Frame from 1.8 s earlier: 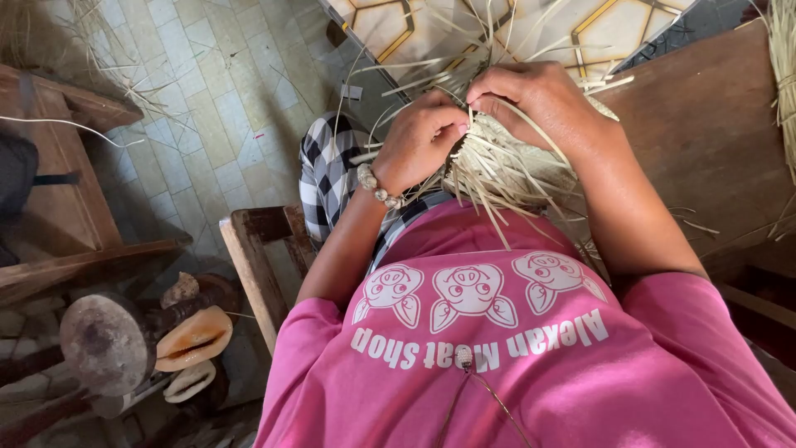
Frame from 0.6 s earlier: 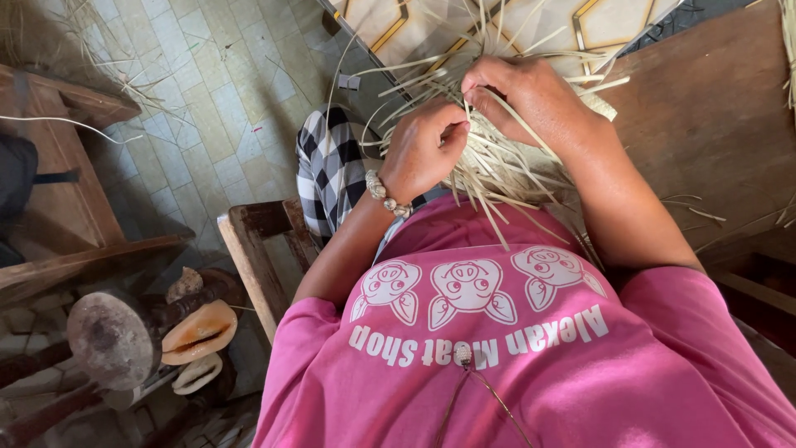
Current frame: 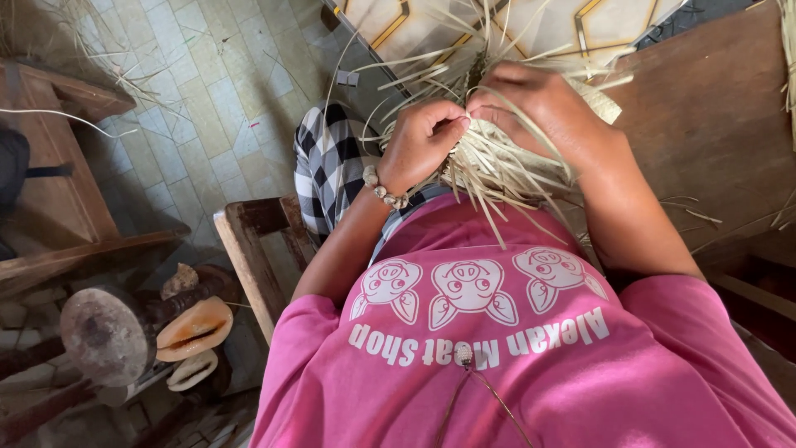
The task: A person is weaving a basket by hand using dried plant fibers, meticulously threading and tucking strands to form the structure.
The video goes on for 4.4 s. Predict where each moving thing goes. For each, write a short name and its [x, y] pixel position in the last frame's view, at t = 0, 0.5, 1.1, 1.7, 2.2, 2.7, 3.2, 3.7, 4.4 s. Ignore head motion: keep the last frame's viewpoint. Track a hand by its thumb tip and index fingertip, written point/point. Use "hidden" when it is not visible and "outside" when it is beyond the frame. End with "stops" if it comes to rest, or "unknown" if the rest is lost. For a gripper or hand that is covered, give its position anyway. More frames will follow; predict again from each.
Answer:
partly woven straw basket: [510, 134] [511, 133] [521, 114] [517, 124] [509, 126] [504, 126] [509, 131] [506, 130] [503, 129]
left hand: [461, 126]/[463, 125] [467, 129]/[463, 133] [463, 123]/[467, 121] [472, 132]/[472, 124] [465, 124]/[468, 123] [455, 116]/[427, 89] [451, 110]/[459, 105] [449, 115]/[449, 115] [438, 118]/[446, 116]
right hand: [483, 118]/[475, 106] [474, 68]/[484, 66] [494, 200]/[483, 195] [487, 107]/[475, 100] [485, 122]/[478, 112] [481, 105]/[466, 102] [493, 94]/[478, 76] [466, 101]/[461, 93] [486, 118]/[457, 114]

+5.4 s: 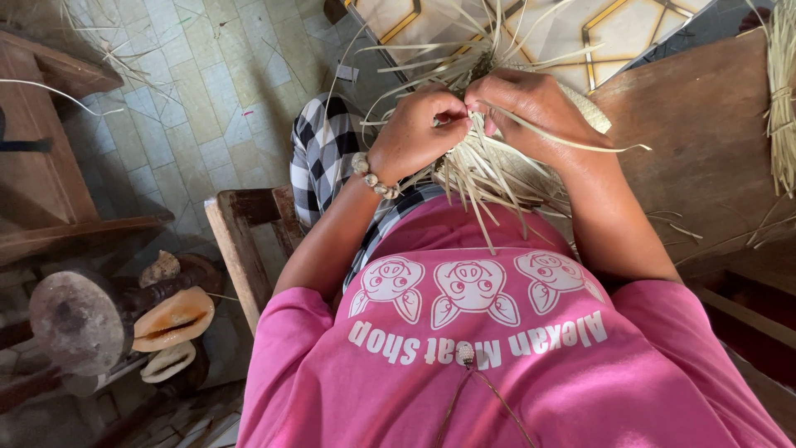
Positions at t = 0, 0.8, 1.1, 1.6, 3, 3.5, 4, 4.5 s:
left hand: [464, 125]/[460, 120] [462, 117]/[464, 119] [461, 116]/[458, 121] [461, 114]/[460, 116] [472, 111]/[474, 104] [476, 115]/[479, 105] [479, 119]/[481, 110] [481, 120]/[482, 108]
right hand: [494, 115]/[477, 110] [496, 118]/[481, 123] [483, 123]/[476, 117] [476, 73]/[498, 62] [506, 107]/[510, 104] [513, 72]/[510, 68] [538, 45]/[526, 40] [496, 86]/[510, 92]

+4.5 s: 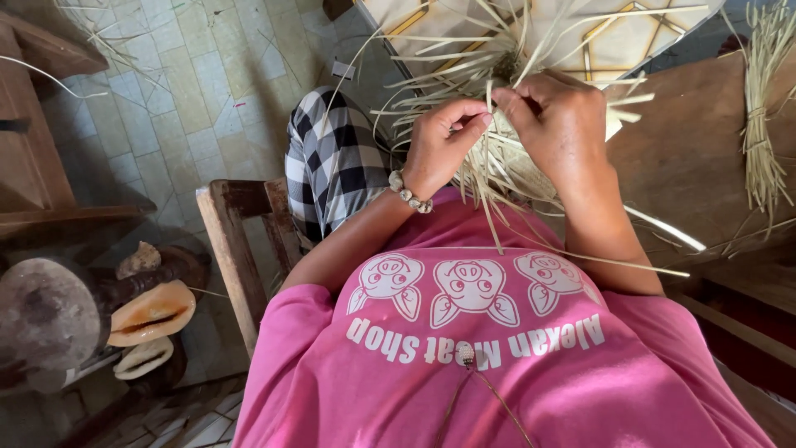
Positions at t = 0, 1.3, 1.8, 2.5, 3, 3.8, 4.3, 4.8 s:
right hand: [503, 91]/[516, 98] [511, 123]/[514, 120] [497, 124]/[512, 125] [514, 86]/[512, 77] [523, 78]/[505, 69] [502, 114]/[499, 95] [508, 109]/[509, 104] [515, 136]/[510, 130]

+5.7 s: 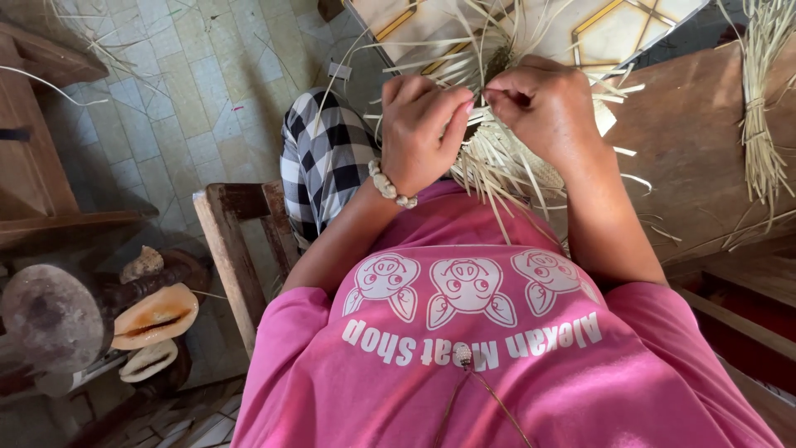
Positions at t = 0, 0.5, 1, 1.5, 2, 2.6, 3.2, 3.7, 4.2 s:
left hand: [470, 100]/[469, 95] [468, 96]/[476, 95] [462, 106]/[474, 106] [473, 109]/[477, 111] [464, 109]/[458, 116] [417, 130]/[422, 139] [418, 109]/[425, 109] [419, 107]/[428, 103] [422, 103]/[431, 98]
right hand: [495, 97]/[492, 89] [512, 103]/[501, 93] [501, 113]/[491, 105] [509, 106]/[503, 97] [498, 94]/[495, 91] [497, 91]/[499, 90] [513, 75]/[529, 71] [525, 97]/[533, 91] [524, 108]/[529, 99]

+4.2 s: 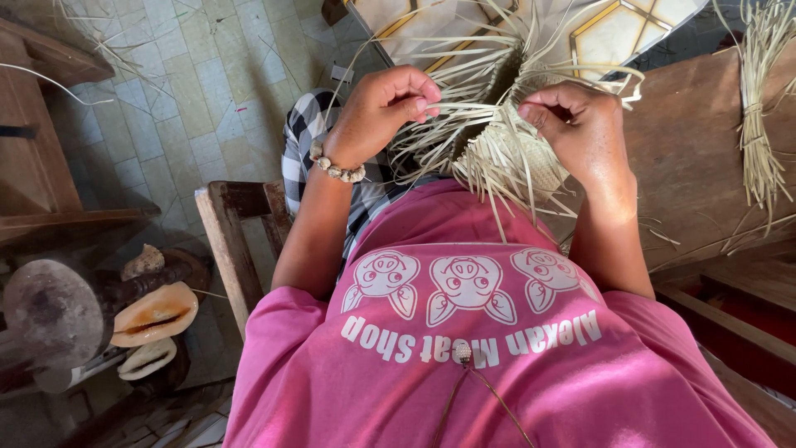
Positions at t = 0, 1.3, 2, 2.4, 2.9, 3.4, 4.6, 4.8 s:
partly woven straw basket: [517, 127] [517, 124] [512, 129] [511, 129] [514, 128] [514, 127] [513, 121] [506, 114]
left hand: [423, 105]/[432, 99] [488, 112]/[487, 112] [480, 125]/[468, 124] [474, 128]/[479, 127] [466, 112]/[483, 116] [486, 120]/[485, 118] [464, 105]/[462, 111] [458, 102]/[459, 104]
right hand: [524, 111]/[529, 102] [517, 124]/[514, 111] [500, 112]/[495, 105] [495, 113]/[497, 107] [503, 107]/[508, 105] [507, 118]/[501, 112] [480, 41]/[509, 45] [489, 93]/[490, 97]

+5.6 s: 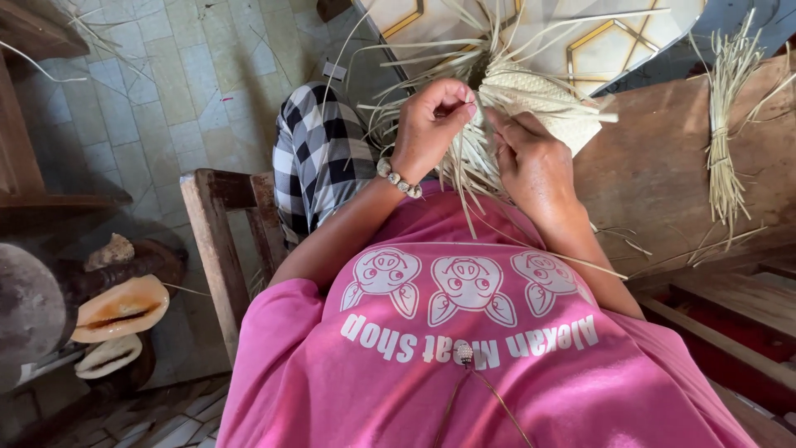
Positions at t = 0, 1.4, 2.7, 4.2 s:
partly woven straw basket: [522, 117] [517, 121] [503, 135] [496, 132]
left hand: [471, 111]/[468, 100] [466, 116]/[479, 91] [469, 114]/[479, 99] [439, 118]/[437, 119]
right hand: [506, 147]/[492, 111] [440, 158]/[435, 148] [497, 87]/[500, 83] [477, 127]/[464, 107]

